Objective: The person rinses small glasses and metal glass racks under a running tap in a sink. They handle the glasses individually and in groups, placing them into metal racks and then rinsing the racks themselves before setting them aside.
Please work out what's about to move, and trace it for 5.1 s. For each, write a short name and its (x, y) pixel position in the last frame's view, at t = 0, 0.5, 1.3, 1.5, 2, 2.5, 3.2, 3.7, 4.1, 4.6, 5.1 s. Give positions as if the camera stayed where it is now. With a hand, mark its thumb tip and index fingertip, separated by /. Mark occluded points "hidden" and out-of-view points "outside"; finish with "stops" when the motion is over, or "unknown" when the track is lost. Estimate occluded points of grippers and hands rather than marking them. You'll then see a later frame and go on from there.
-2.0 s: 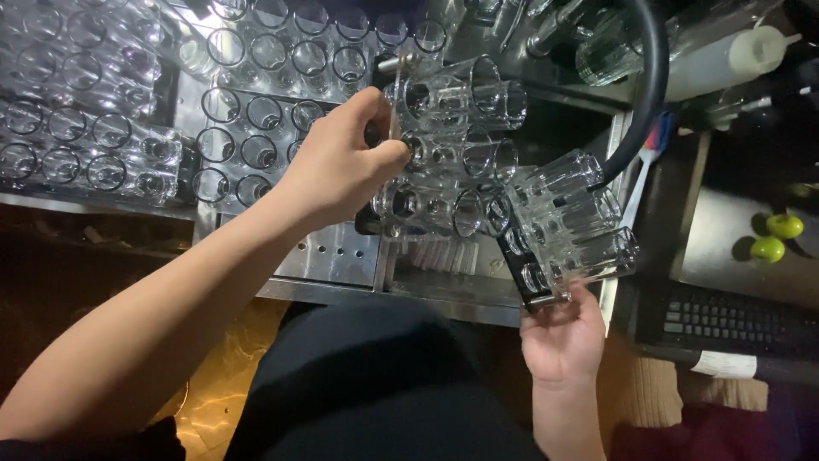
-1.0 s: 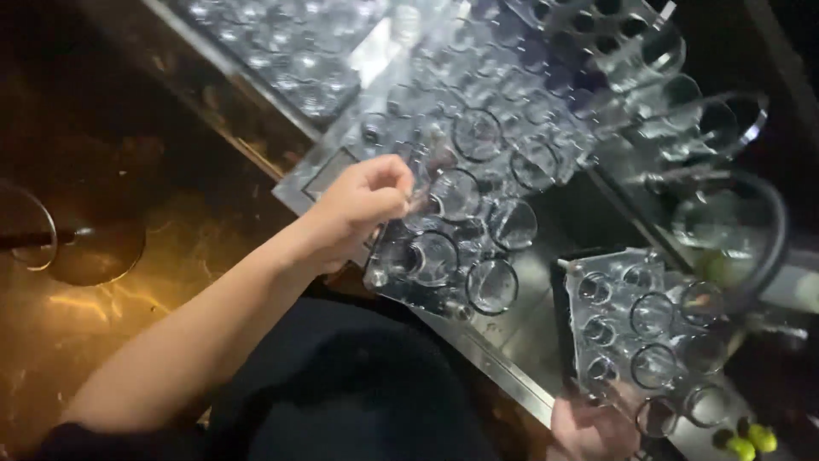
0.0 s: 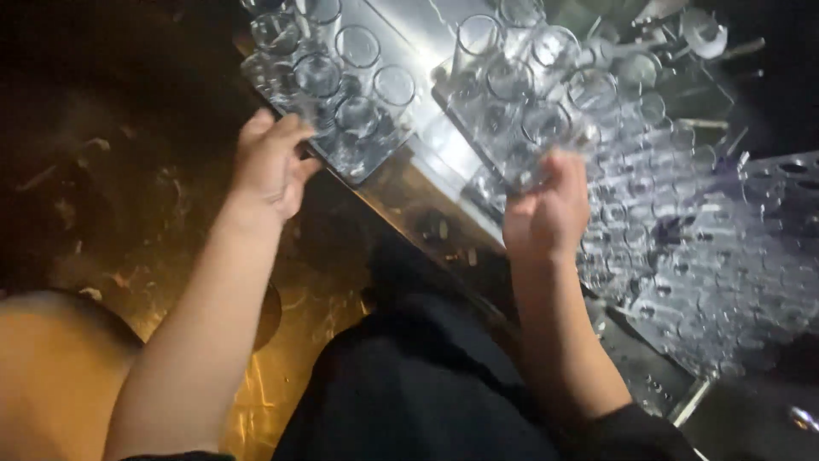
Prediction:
six-glass rack with shot glasses: (335, 90) (358, 32) (368, 7) (370, 3) (370, 3) hidden hidden hidden hidden hidden hidden
six-glass rack with shot glasses: (518, 96) (479, 82) (446, 82) stops
six-glass rack with shot glasses: (637, 330) (637, 330) (637, 330) (637, 330) (637, 330) (637, 330) (632, 336) (685, 381) (811, 449) outside (730, 430)
six-glass rack with shot glasses: (704, 370) (704, 370) (704, 370) (704, 370) (704, 370) (704, 370) (681, 401) outside outside outside outside
left hand: (314, 125)/(272, 114) (346, 53)/(324, 49) (357, 38)/(352, 48) (361, 69)/(353, 79) (402, 265)/(401, 271) (577, 372)/(563, 334) (586, 347)/(572, 356) (637, 366)/(630, 363) (778, 401)/(771, 407) (796, 404)/(793, 411) (689, 392)/(686, 398)
right hand: (550, 162)/(550, 170) (510, 97)/(518, 102) (500, 92)/(480, 113) (492, 122)/(504, 122) (510, 316)/(517, 305) (674, 428)/(676, 419) (634, 428)/(645, 424) outside outside outside outside

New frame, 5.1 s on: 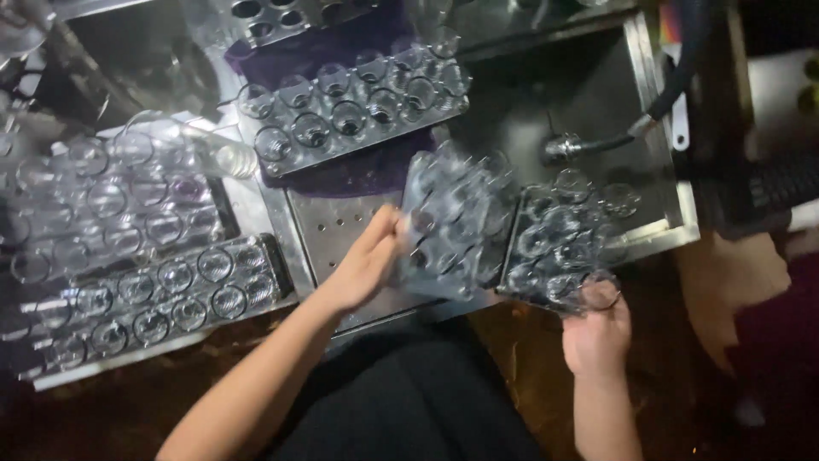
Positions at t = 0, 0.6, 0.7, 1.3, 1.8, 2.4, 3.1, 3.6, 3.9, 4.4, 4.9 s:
six-glass rack with shot glasses: (448, 224) (349, 231) (352, 234) (347, 241) stops
six-glass rack with shot glasses: (563, 243) (421, 206) (424, 209) stops
long twelve-glass rack with shot glasses: (358, 109) (358, 109) (358, 109) (358, 109) (358, 90) (389, 87) (452, 51) (464, 50) (461, 50) (456, 51) (453, 52)
left hand: (392, 233)/(404, 235) (331, 270)/(330, 260) (333, 268)/(333, 258) (286, 209)/(272, 189) (280, 166)/(280, 153) (265, 130)/(263, 119) (296, 45)/(313, 32) (321, 34)/(335, 27) (317, 33)/(340, 46) (314, 38)/(332, 69) (312, 44)/(330, 45)
right hand: (584, 293)/(586, 298) (467, 226)/(460, 223) (460, 225)/(458, 224) (488, 147)/(482, 135) (467, 96)/(462, 91) (497, 130)/(492, 131) (546, 145)/(551, 148) (543, 145)/(548, 154) (540, 145)/(546, 153) (541, 146)/(537, 150) (535, 147)/(538, 150)

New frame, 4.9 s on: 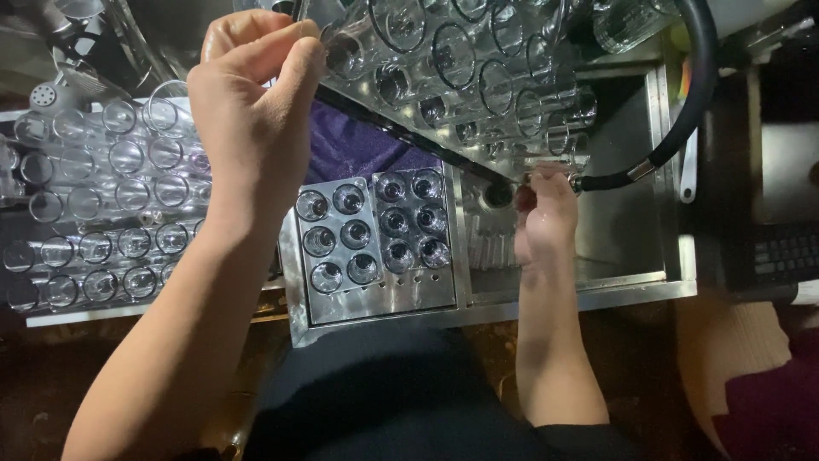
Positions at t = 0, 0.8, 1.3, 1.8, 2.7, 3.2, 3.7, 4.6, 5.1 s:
long twelve-glass rack with shot glasses: (454, 73) (454, 77) (413, 102) (401, 95) (370, 125) (326, 133) stops
long twelve-glass rack with shot glasses: (125, 265) (125, 265) (125, 265) (125, 265) (125, 265) (125, 265) (125, 265) (73, 313) (388, 174)
left hand: (314, 44)/(332, 48) (314, 46)/(319, 87) (287, 124)/(286, 110) (295, 128)/(294, 117) (293, 169)/(289, 162) (306, 267)/(297, 233) (121, 349)/(127, 336) outside (201, 193)/(197, 229)
right hand: (535, 178)/(537, 182) (536, 181)/(536, 180) (526, 171)/(524, 175) (517, 148)/(515, 147) (481, 160)/(475, 150) (491, 199)/(508, 172) (285, 362)/(269, 336) (266, 295)/(268, 295) (531, 204)/(521, 201)

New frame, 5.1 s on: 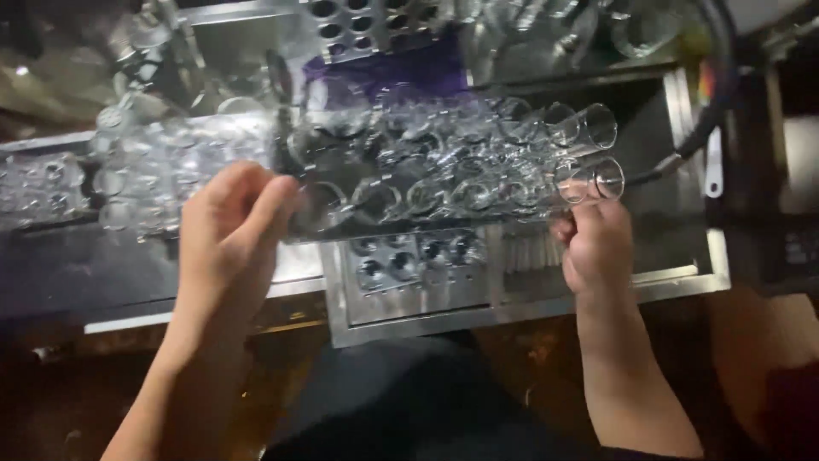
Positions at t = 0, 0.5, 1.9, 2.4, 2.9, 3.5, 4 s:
long twelve-glass rack with shot glasses: (442, 166) (529, 147) (533, 147) (516, 153) (509, 168) (210, 335) (187, 314)
left hand: (286, 184)/(282, 217) (485, 128)/(434, 158) (493, 148)/(469, 163) (453, 149)/(421, 174) (331, 213)/(335, 228) (66, 379)/(76, 372) (48, 375)/(66, 363)
right hand: (570, 193)/(561, 192) (615, 194)/(618, 213) (598, 219)/(607, 232) (611, 220)/(608, 229) (647, 195)/(669, 199) (328, 315)/(326, 311) (257, 305)/(253, 307)

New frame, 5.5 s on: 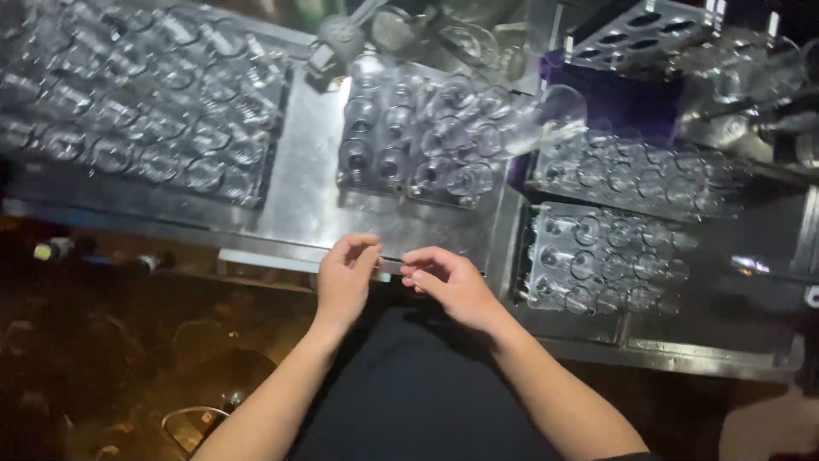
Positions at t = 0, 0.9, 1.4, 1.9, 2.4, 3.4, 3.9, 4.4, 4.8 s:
six-glass rack with brass corner fitting: (377, 134) (370, 149) (349, 254) (545, 338) outside outside outside stops
six-hole glass rack with black base: (458, 141) (453, 163) (478, 266) outside outside (728, 243) (720, 225) (721, 222) (750, 216)
left hand: (374, 247)/(374, 240) (325, 173)/(333, 180) (306, 267)/(306, 279) (456, 310)/(457, 329) (719, 348)/(714, 355) (737, 331)/(721, 342) (728, 327)/(716, 332) (730, 328)/(722, 345) (727, 328)/(723, 345)
right hand: (411, 273)/(401, 259) (462, 186)/(458, 204) (480, 271)/(479, 282) (773, 359)/(788, 303) (743, 248)/(745, 244) (646, 237)/(644, 242) (645, 216)/(636, 222) (634, 216)/(631, 223) (632, 218)/(636, 220)

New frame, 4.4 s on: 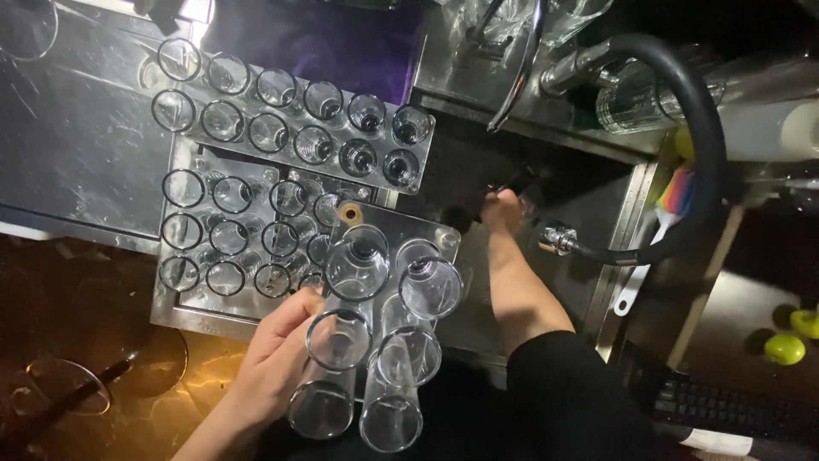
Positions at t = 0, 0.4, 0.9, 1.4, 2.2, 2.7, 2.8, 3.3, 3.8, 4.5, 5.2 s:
six-glass rack with brass corner fitting: (377, 327) (388, 325) (394, 329) (469, 305) (468, 311) (465, 310) (465, 314) (531, 315) (501, 278) (490, 224) (471, 224)
six-hole glass rack with black base: (499, 199) (497, 189) (510, 220) (453, 279) (453, 279) (453, 279) (453, 279) (438, 288) (443, 305) (457, 262) (475, 278)
left hand: (326, 320)/(323, 340) (335, 319)/(331, 341) (342, 323)/(338, 345) (420, 314)/(415, 332) (422, 298)/(420, 276) (423, 289)/(428, 270) (427, 287)/(427, 275) (420, 258)/(424, 271) (423, 269)/(422, 259) (414, 296)/(414, 271) (412, 280)/(423, 282)
right hand: (494, 196)/(494, 204) (483, 197)/(488, 201) (507, 221)/(511, 228) (511, 278)/(504, 271) (489, 302)/(463, 282) (458, 312)/(487, 292) (464, 320)/(488, 301) (561, 314)/(564, 300) (510, 266)/(513, 251) (499, 235)/(500, 217) (509, 247)/(502, 230)

